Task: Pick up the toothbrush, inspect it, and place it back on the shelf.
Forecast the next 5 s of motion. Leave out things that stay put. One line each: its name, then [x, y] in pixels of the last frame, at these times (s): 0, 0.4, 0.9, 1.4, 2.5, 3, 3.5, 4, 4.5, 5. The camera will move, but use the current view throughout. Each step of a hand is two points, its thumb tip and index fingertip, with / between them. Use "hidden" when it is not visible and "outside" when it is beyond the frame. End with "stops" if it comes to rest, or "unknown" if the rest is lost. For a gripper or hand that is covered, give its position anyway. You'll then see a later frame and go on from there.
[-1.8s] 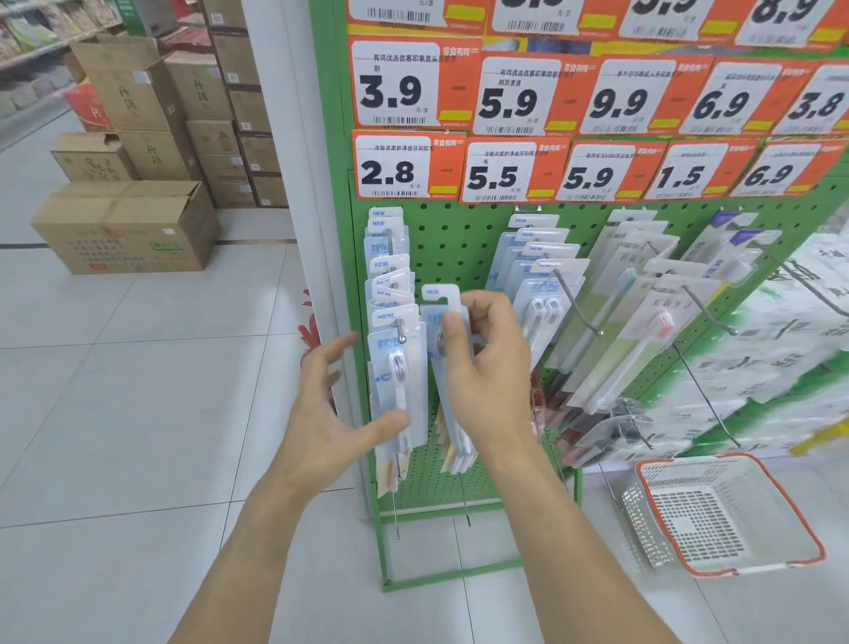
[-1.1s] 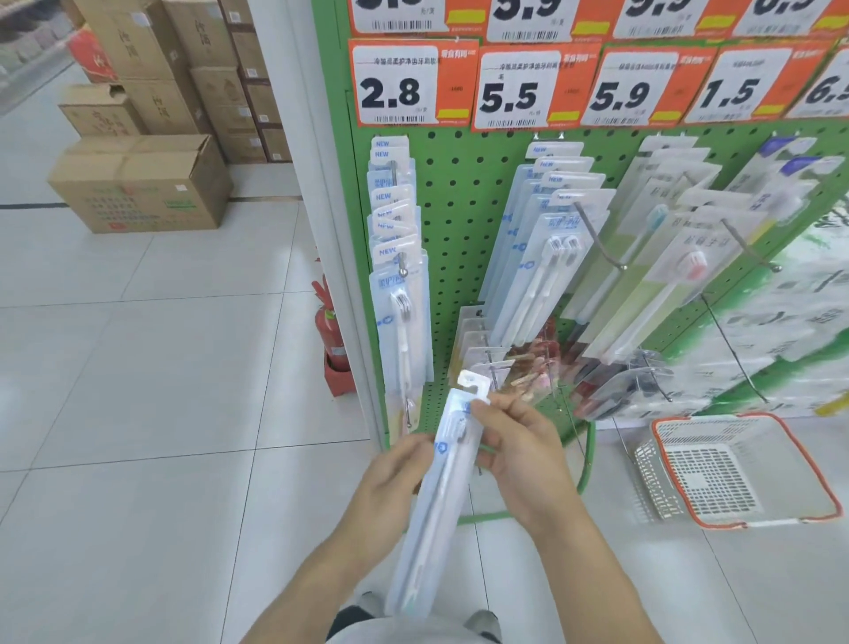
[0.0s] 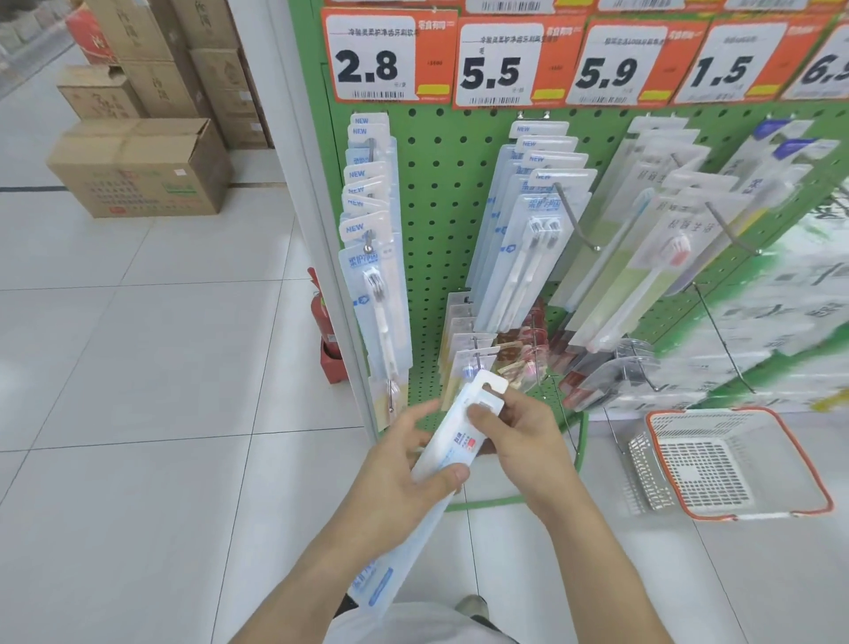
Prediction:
toothbrush in light blue pack: [428, 486] [457, 490] [475, 467] [471, 452] [477, 293] [420, 225] [422, 221] [421, 210] [420, 262] hidden
left hand: [466, 465]/[451, 406] [461, 469]/[468, 441] [449, 476]/[475, 479] [443, 468]/[467, 500] [396, 329]/[345, 277] [418, 296]/[363, 229] [417, 308]/[375, 252] [415, 309]/[378, 247] [422, 310]/[391, 268] [410, 314]/[373, 271]
right hand: [472, 412]/[460, 405] [480, 397]/[472, 396] [538, 384]/[508, 386] [516, 395]/[494, 375] [477, 282]/[468, 275] [432, 218]/[418, 215] [424, 219]/[406, 216] [422, 206]/[403, 207] [402, 225]/[385, 225] [393, 242]/[367, 237]

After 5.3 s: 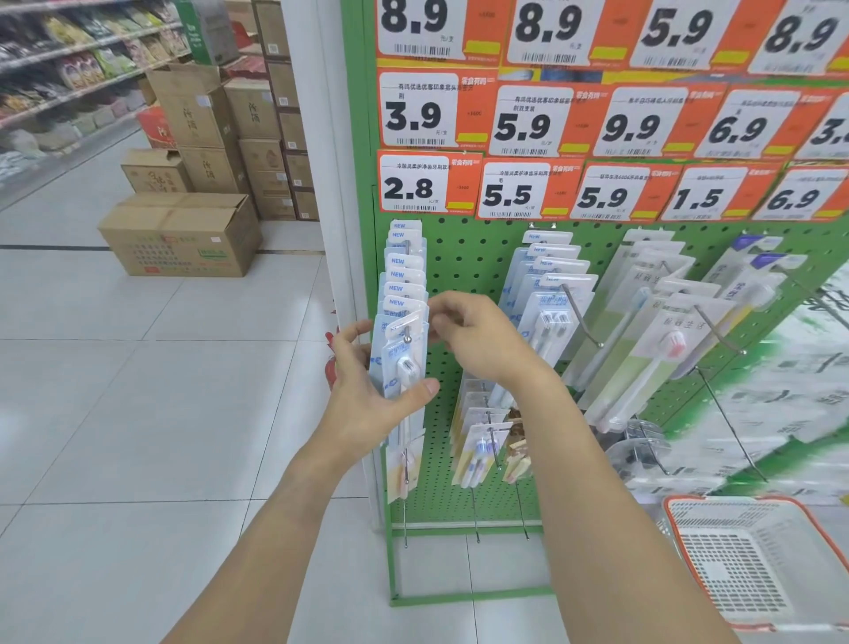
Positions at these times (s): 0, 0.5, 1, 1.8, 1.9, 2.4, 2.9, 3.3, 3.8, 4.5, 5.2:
toothbrush in light blue pack: hidden [410, 251] [442, 318] [460, 432] [462, 460] [459, 584] [452, 605] [455, 563] [474, 549] [502, 561] [485, 558]
left hand: [438, 389]/[381, 329] [443, 393]/[398, 334] [441, 388]/[398, 327] [368, 436]/[309, 389] [357, 498]/[319, 465] [470, 512]/[474, 485] [459, 523]/[465, 506] [461, 545]/[479, 563] [463, 555]/[466, 595] [491, 616]/[500, 585] [468, 593]/[493, 581]
right hand: [440, 317]/[415, 317] [412, 254]/[421, 246] [417, 250]/[413, 250] [479, 369]/[476, 347] [478, 401]/[478, 385] [482, 456]/[477, 443] [467, 492]/[463, 473] [498, 475]/[495, 443] [476, 474]/[500, 459] [552, 451]/[501, 443] [531, 445]/[477, 441]

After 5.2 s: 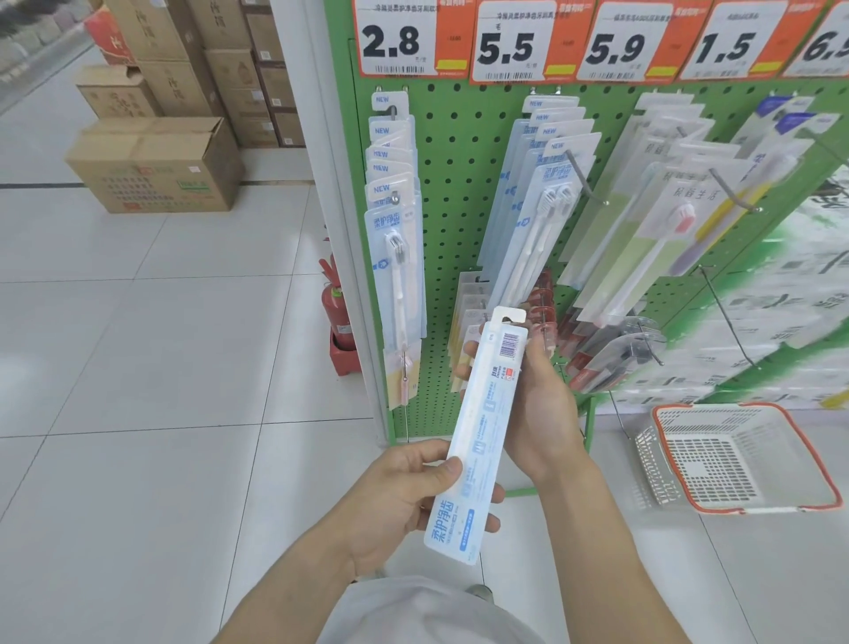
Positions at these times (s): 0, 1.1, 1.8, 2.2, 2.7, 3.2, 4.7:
toothbrush in light blue pack: [482, 436] [472, 381] [462, 198] [439, 190] [431, 190] [431, 161] hidden
left hand: [466, 462]/[490, 454] [453, 419]/[457, 405] [431, 254]/[371, 163] [444, 257]/[383, 160] [436, 253]/[390, 167] [435, 253]/[400, 173] [439, 259]/[382, 148]
right hand: [528, 331]/[474, 334] [475, 335]/[473, 319] [454, 176]/[461, 163] [428, 172]/[430, 150] [414, 168]/[408, 146] [412, 161]/[406, 130] [424, 155]/[425, 136]

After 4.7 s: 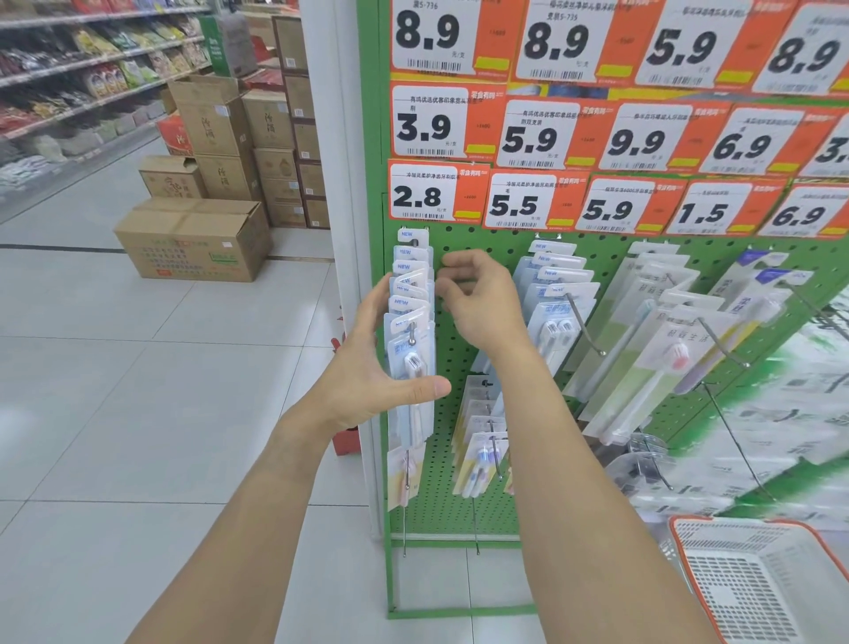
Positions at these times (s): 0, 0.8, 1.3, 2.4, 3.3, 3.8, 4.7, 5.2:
toothbrush in light blue pack: [414, 240] [451, 316] [468, 387] [450, 592] [434, 593] [423, 563] [467, 603] [476, 617]
left hand: [449, 385]/[404, 278] [450, 383]/[400, 276] [333, 378]/[327, 339] [426, 516]/[450, 509] [386, 528]/[402, 514] [388, 518]/[401, 515] [404, 527]/[420, 530] [411, 535]/[423, 537]
right hand: [440, 279]/[442, 264] [447, 264]/[448, 259] [475, 335]/[481, 324] [448, 548]/[459, 511] [460, 629]/[461, 604] [434, 621]/[443, 570] [481, 593]/[454, 603] [487, 606]/[458, 603]

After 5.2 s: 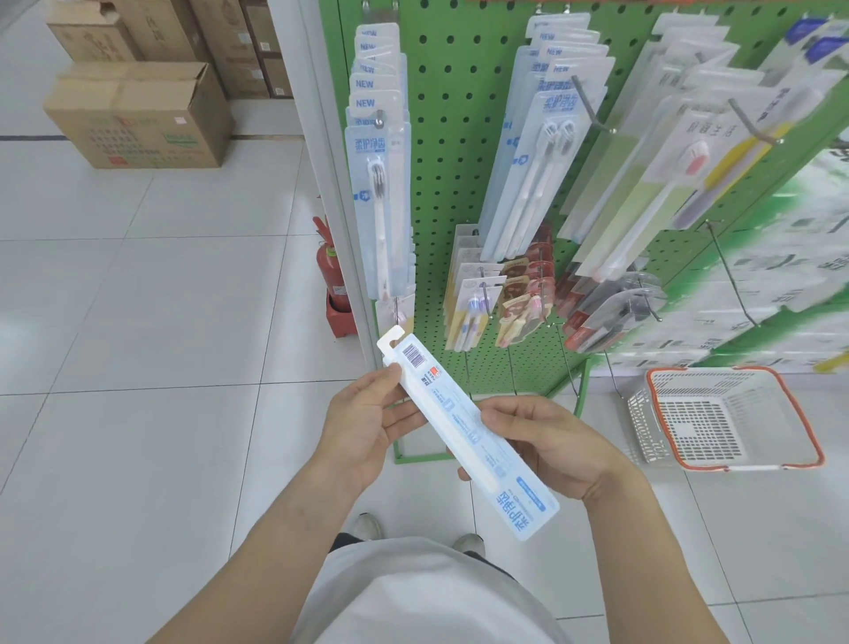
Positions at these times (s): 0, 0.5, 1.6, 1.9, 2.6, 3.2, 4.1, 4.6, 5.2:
toothbrush in light blue pack: [467, 432] [442, 435] [489, 263] [472, 139] [408, 68] [414, 92] [373, 5] [373, 5] hidden
toothbrush in light blue pack: [381, 210] [381, 210] [381, 210] [381, 210] [381, 210] [381, 210] [381, 210] [384, 143] [382, 296]
left hand: [403, 371]/[415, 374] [432, 361]/[441, 368] [397, 274]/[366, 270] [437, 216]/[352, 158] [418, 167]/[361, 95] [428, 227]/[369, 118] [427, 218]/[384, 148] [429, 192]/[392, 137] [413, 276]/[376, 261]
right hand: [477, 420]/[451, 423] [432, 481]/[429, 439] [472, 275]/[485, 285] [471, 185]/[476, 187] [415, 147]/[424, 137] [429, 121]/[436, 125] [435, 112]/[420, 112] [394, 129]/[403, 132] [498, 204]/[499, 214]

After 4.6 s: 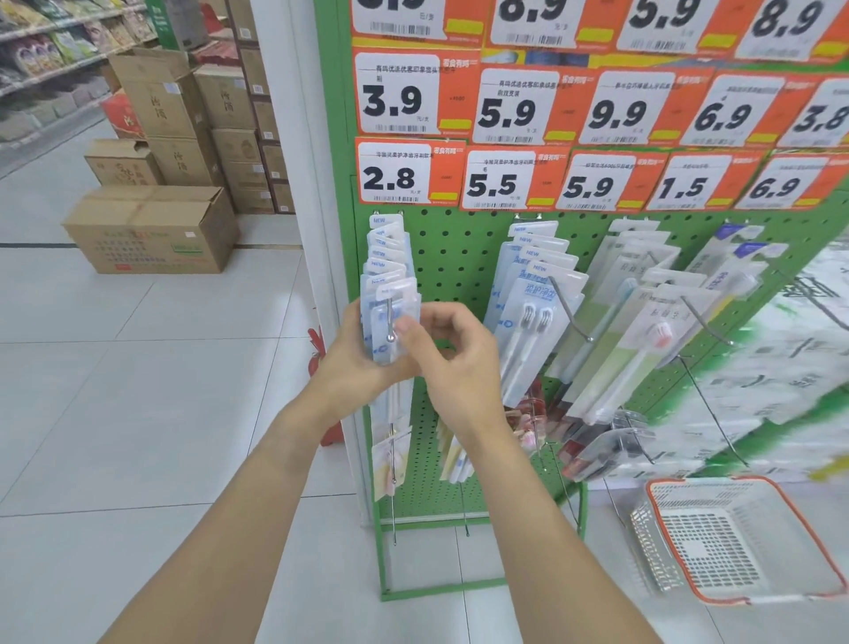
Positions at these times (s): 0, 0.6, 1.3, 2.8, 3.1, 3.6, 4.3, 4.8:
toothbrush in light blue pack: [394, 332] [387, 458] [379, 604] [343, 643] outside [323, 631] [439, 421] [419, 399]
left hand: [431, 358]/[396, 301] [412, 421]/[376, 402] [366, 474]/[373, 481] outside outside [349, 583]/[352, 581] [406, 409]/[418, 397] [403, 400]/[408, 396]
right hand: [403, 318]/[410, 316] [494, 368]/[495, 376] [451, 496]/[457, 498] outside/[354, 643] outside [337, 531]/[343, 540] [430, 326]/[425, 307] [413, 325]/[416, 284]

